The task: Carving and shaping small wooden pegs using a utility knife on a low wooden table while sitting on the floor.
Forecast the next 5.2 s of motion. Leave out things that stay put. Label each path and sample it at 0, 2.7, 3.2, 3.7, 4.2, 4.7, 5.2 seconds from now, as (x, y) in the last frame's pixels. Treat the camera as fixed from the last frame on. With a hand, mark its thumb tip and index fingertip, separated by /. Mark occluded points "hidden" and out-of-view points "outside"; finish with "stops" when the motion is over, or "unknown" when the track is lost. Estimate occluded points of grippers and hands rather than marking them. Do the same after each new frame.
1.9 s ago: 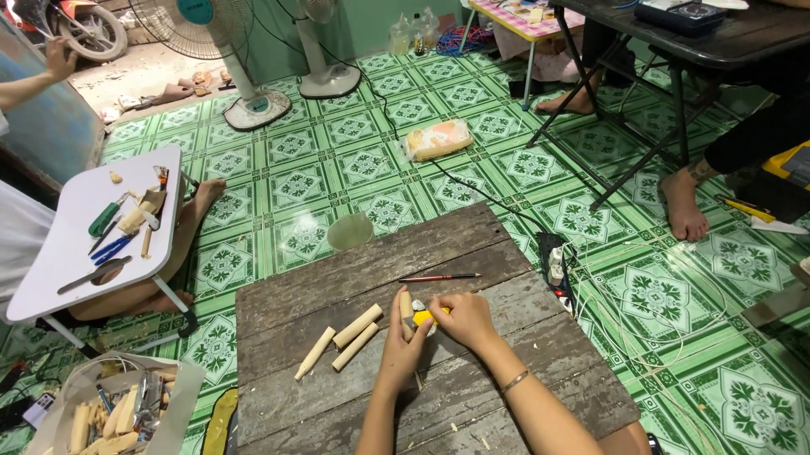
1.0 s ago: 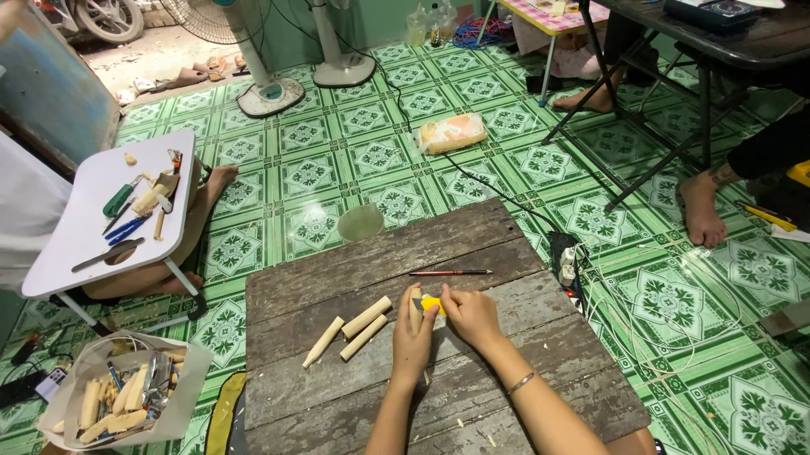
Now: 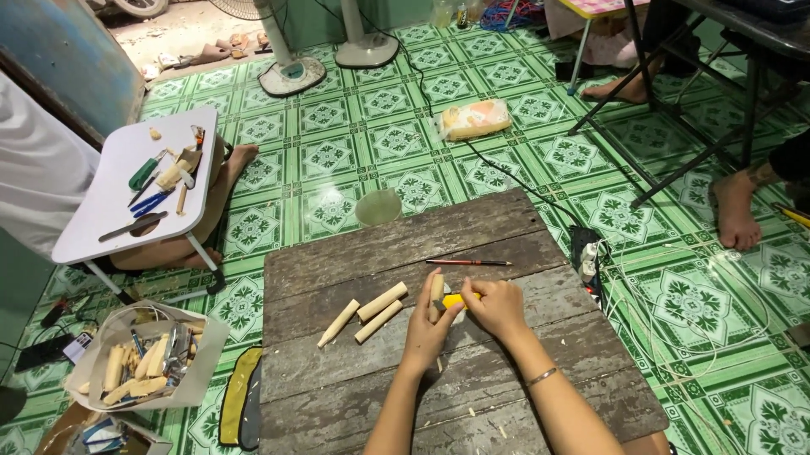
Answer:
yellow utility knife: (454, 301) outside (416, 272) (451, 308) stops
partly carved wooden peg: (437, 293) (423, 307) (427, 307) stops
left hand: (464, 301)/(438, 266) (386, 297)/(431, 274) (410, 296)/(431, 277) (456, 329)/(430, 276) (455, 322)/(435, 280) stops
right hand: (464, 281)/(471, 302) outside/(469, 443) (437, 306)/(423, 269) (461, 295)/(470, 314) (468, 293)/(475, 307) stops

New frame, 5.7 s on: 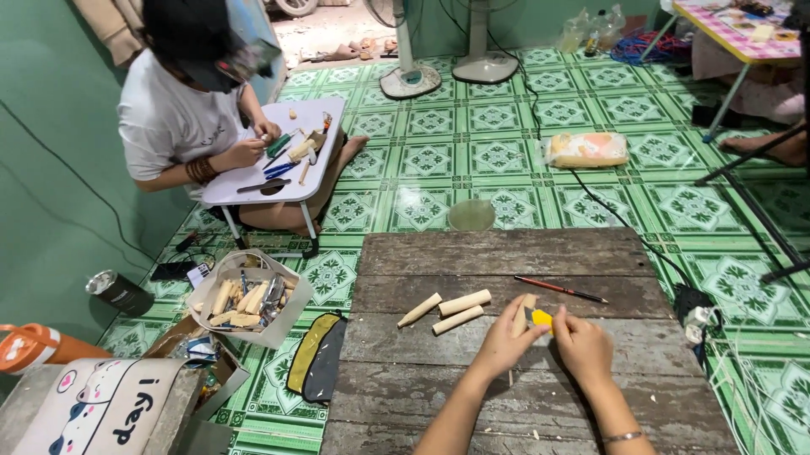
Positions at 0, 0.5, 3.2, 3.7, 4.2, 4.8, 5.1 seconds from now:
yellow utility knife: (543, 318) (546, 324) (572, 320) (568, 314) (558, 310) (539, 332) (541, 330)
partly carved wooden peg: (521, 317) (523, 304) (540, 316) (543, 305) (515, 301) (519, 311) (523, 308)
right hand: (560, 312)/(560, 334) (562, 316)/(568, 333) (548, 310)/(552, 311) (546, 313)/(545, 308) (574, 304)/(558, 323) (550, 318)/(552, 332) (555, 314)/(556, 332)

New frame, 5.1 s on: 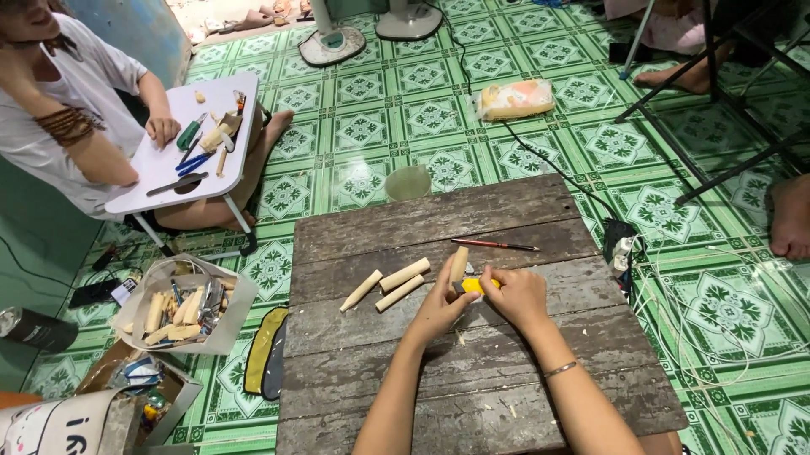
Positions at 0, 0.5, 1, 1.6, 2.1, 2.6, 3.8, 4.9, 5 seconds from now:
yellow utility knife: (476, 286) (474, 285) (471, 284) (474, 286) (474, 275) (470, 290) (497, 291) (483, 287) (484, 286)
left hand: (477, 292)/(454, 256) (480, 291)/(455, 252) (478, 288)/(453, 250) (479, 289)/(456, 252) (478, 283)/(458, 256) (433, 264)/(444, 253) (477, 304)/(472, 269) (469, 297)/(462, 264) (469, 298)/(462, 264)
right hand: (486, 269)/(490, 285) (484, 272)/(487, 284) (483, 270)/(486, 288) (486, 270)/(492, 288) (489, 264)/(493, 287) (475, 274)/(484, 291) outside outside outside

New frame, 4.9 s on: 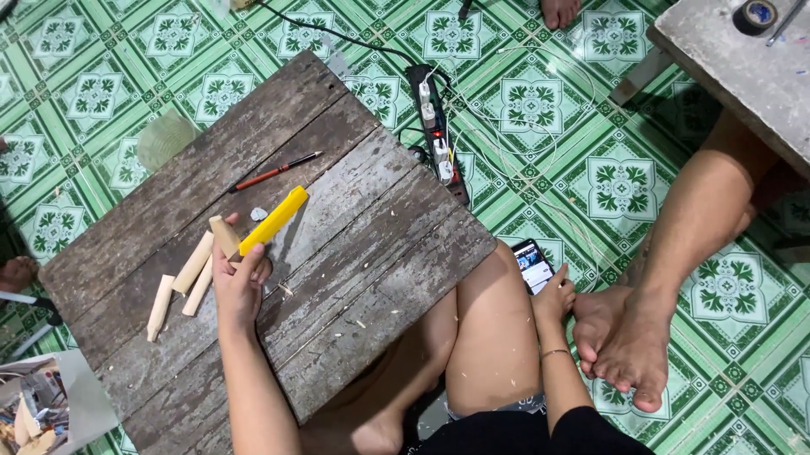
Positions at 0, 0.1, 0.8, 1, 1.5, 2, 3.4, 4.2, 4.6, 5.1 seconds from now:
yellow utility knife: (271, 222) (271, 222) (271, 222) (273, 213) (273, 214) (275, 215) (270, 217) (271, 215) (266, 214) (219, 248)
partly carved wooden peg: (225, 238) (225, 237) (226, 237) (225, 226) (229, 227) (233, 230) (228, 233) (229, 230) (226, 229) (176, 241)
left hand: (260, 244)/(232, 214) (259, 245)/(232, 214) (260, 244)/(236, 218) (261, 238)/(237, 213) (262, 242)/(239, 207) (265, 240)/(240, 209) (261, 241)/(236, 211) (262, 238)/(236, 207) (256, 237)/(235, 209) (210, 251)/(203, 231)
right hand: (520, 289)/(567, 263) (521, 286)/(569, 260) (561, 292)/(587, 263) (604, 295)/(612, 273) (564, 299)/(576, 276) (524, 274)/(556, 252) (523, 267)/(549, 234) (575, 236)/(570, 233) (399, 272)/(409, 269) (253, 253)/(212, 229)

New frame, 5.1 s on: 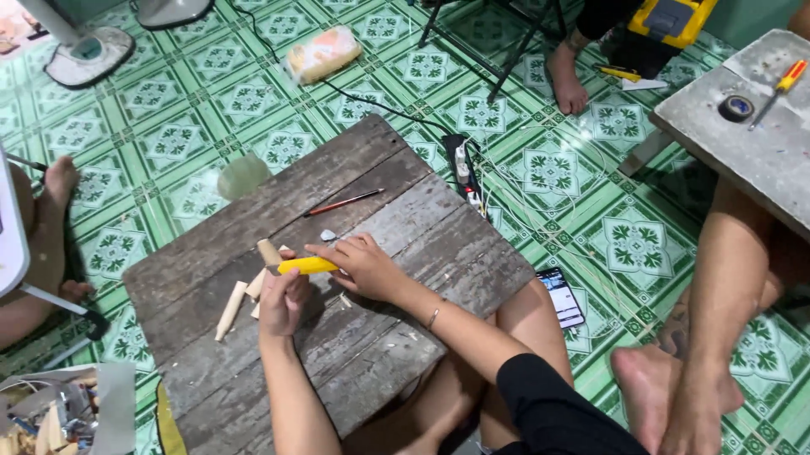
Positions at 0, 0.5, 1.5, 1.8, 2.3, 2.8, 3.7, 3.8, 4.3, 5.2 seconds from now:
yellow utility knife: (306, 265) (331, 252) (319, 250) (319, 248) (322, 251) (320, 250) (322, 253) (318, 253) (324, 248) (326, 252)
partly carved wooden peg: (271, 255) (286, 254) (290, 246) stops
left hand: (295, 268)/(293, 251) (318, 270)/(271, 245) (318, 256)/(286, 234) (315, 254)/(284, 236) (315, 257)/(285, 235) (312, 255)/(286, 237) (313, 254)/(297, 237) (314, 254)/(300, 240) (308, 251)/(285, 233) (314, 251)/(288, 230)
right hand: (334, 273)/(310, 246) (336, 261)/(340, 247) (322, 259)/(318, 243) (321, 258)/(317, 240) (324, 261)/(321, 244) (325, 261)/(317, 242) (324, 261)/(322, 245) (322, 262)/(319, 246) (329, 256)/(325, 238) (331, 259)/(330, 244)

